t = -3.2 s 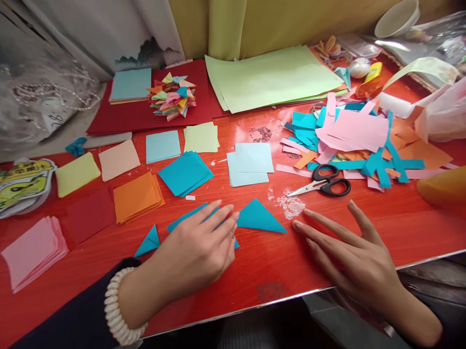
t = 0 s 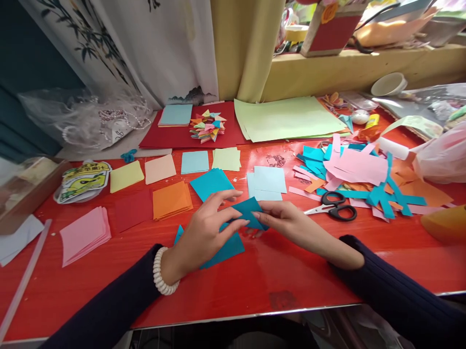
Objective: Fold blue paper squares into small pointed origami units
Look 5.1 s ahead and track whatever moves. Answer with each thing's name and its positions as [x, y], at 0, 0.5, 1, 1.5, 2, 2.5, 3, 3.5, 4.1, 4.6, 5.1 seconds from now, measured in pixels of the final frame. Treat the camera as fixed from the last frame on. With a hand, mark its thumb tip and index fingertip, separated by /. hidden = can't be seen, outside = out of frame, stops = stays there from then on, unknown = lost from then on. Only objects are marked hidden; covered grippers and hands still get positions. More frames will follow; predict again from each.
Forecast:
blue origami paper piece: [249, 213] [244, 220] [244, 224] [244, 225] [244, 227] [246, 225] [248, 225] [250, 211] [250, 216] [248, 210] [287, 159]
left hand: [243, 220]/[243, 221] [245, 215]/[245, 215] [245, 214]/[246, 221] [245, 215]/[245, 221] [246, 216]/[246, 226] [250, 229]/[231, 237] [251, 233]/[242, 243] [248, 220]/[241, 235] [246, 223]/[235, 238] [242, 224]/[225, 240] [205, 191]/[208, 195]
right hand: [253, 212]/[249, 224] [246, 224]/[243, 233] [245, 225]/[245, 238] [245, 226]/[243, 238] [245, 225]/[246, 240] [246, 224]/[250, 239] [247, 225]/[251, 240] [239, 220]/[253, 252] [248, 223]/[256, 244] [254, 213]/[268, 235] [306, 174]/[293, 196]

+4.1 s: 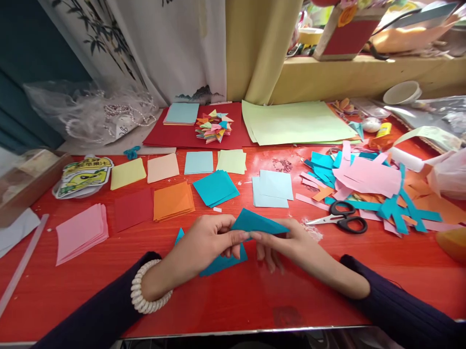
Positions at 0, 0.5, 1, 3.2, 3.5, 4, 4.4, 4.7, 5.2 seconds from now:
blue origami paper piece: [256, 223] [253, 217] [297, 166] [251, 237] [252, 251] [263, 229] [262, 233] [256, 243] [251, 240]
left hand: [252, 232]/[239, 247] [247, 232]/[228, 248] [210, 195]/[213, 199] unknown
right hand: [255, 233]/[261, 255] [260, 221]/[275, 245] [319, 183]/[303, 206] [270, 252]/[260, 223] [273, 267]/[256, 245] [278, 261]/[259, 232] [271, 266]/[253, 237] [262, 276]/[258, 243] [269, 268]/[254, 265]

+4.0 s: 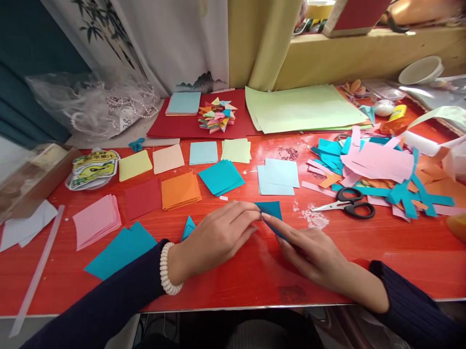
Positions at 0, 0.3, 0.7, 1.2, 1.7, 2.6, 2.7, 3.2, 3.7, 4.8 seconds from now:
blue origami paper piece: [269, 214] [268, 218] [262, 228] [257, 225] [252, 222] [252, 223] [252, 221] [260, 227] [260, 225] [253, 222]
left hand: [255, 230]/[265, 215] [252, 228]/[263, 221] [240, 234]/[254, 233] [246, 241]/[250, 237] [250, 256]/[254, 242] [250, 254]/[248, 247] [249, 252]/[249, 247] [252, 257]/[255, 243] [249, 248]/[254, 240] [253, 262]/[259, 249]
right hand: [284, 244]/[265, 216] [277, 249]/[260, 222] [269, 259]/[264, 228] [276, 251]/[261, 248] [261, 237]/[262, 233] [261, 235]/[267, 231] [262, 235]/[269, 232] [284, 233]/[273, 225] [280, 244]/[266, 243] [263, 228]/[264, 232]

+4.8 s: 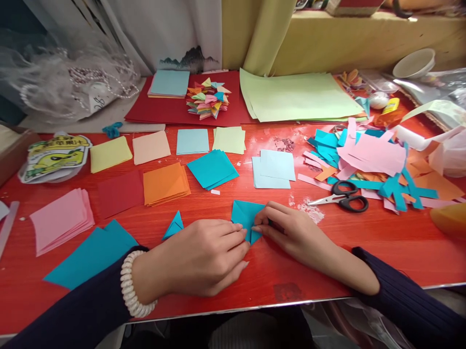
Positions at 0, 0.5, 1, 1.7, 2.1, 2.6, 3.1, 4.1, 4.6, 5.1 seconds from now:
left hand: [247, 263]/[254, 248] [246, 259]/[252, 251] [247, 259]/[248, 252] [247, 258]/[247, 250] [242, 253]/[241, 247] [237, 231]/[245, 226] [239, 243]/[244, 235] [239, 246]/[242, 240] [242, 251]/[243, 244] [241, 251]/[241, 243]
right hand: [257, 224]/[259, 228] [257, 226]/[259, 228] [257, 224]/[259, 227] [277, 247]/[262, 236] [283, 231]/[268, 218] [275, 252]/[256, 243] [270, 246]/[256, 237] [255, 226]/[253, 229] [256, 223]/[256, 222] [257, 222]/[259, 225]

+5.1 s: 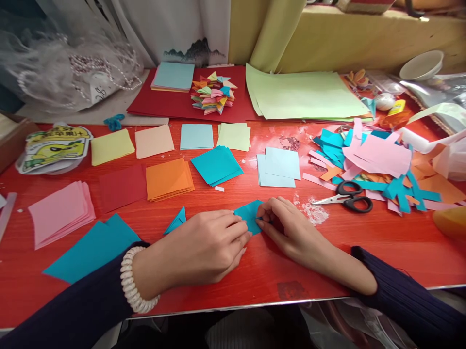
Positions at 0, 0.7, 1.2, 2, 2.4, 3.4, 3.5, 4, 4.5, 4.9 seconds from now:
left hand: [247, 249]/[246, 240] [249, 252]/[250, 240] [246, 250]/[246, 240] [245, 248]/[251, 236] [242, 231]/[242, 222] [239, 239]/[243, 224] [237, 235]/[238, 227] [237, 230]/[237, 226] [235, 227]/[234, 229] [231, 226]/[227, 237]
right hand: [262, 220]/[264, 223] [261, 220]/[263, 224] [261, 223]/[266, 227] [276, 214]/[267, 208] [267, 250]/[259, 228] [267, 241]/[251, 232] [267, 241]/[252, 232] [255, 223]/[254, 224] [259, 236]/[252, 227] [264, 237]/[262, 240]

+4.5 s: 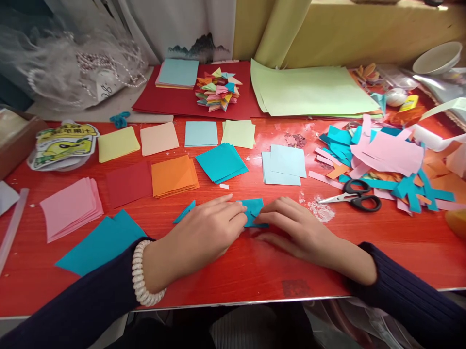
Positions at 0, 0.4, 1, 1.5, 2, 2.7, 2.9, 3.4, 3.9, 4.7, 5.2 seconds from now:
left hand: [240, 224]/[239, 226] [236, 223]/[232, 234] [240, 233]/[234, 235] [237, 231]/[244, 228] [239, 243]/[246, 229] [240, 239]/[251, 226] [240, 239]/[251, 226] [242, 239]/[251, 226] [240, 236]/[250, 225] [246, 237]/[258, 220] [246, 241]/[258, 224]
right hand: [264, 233]/[257, 224] [269, 235]/[267, 238] [262, 228]/[260, 226] [271, 233]/[253, 226] [260, 222]/[255, 224] [261, 214]/[256, 214] [262, 220]/[254, 210] [270, 216]/[255, 210] [269, 221]/[257, 211] [268, 232]/[259, 216] [282, 224]/[269, 212]

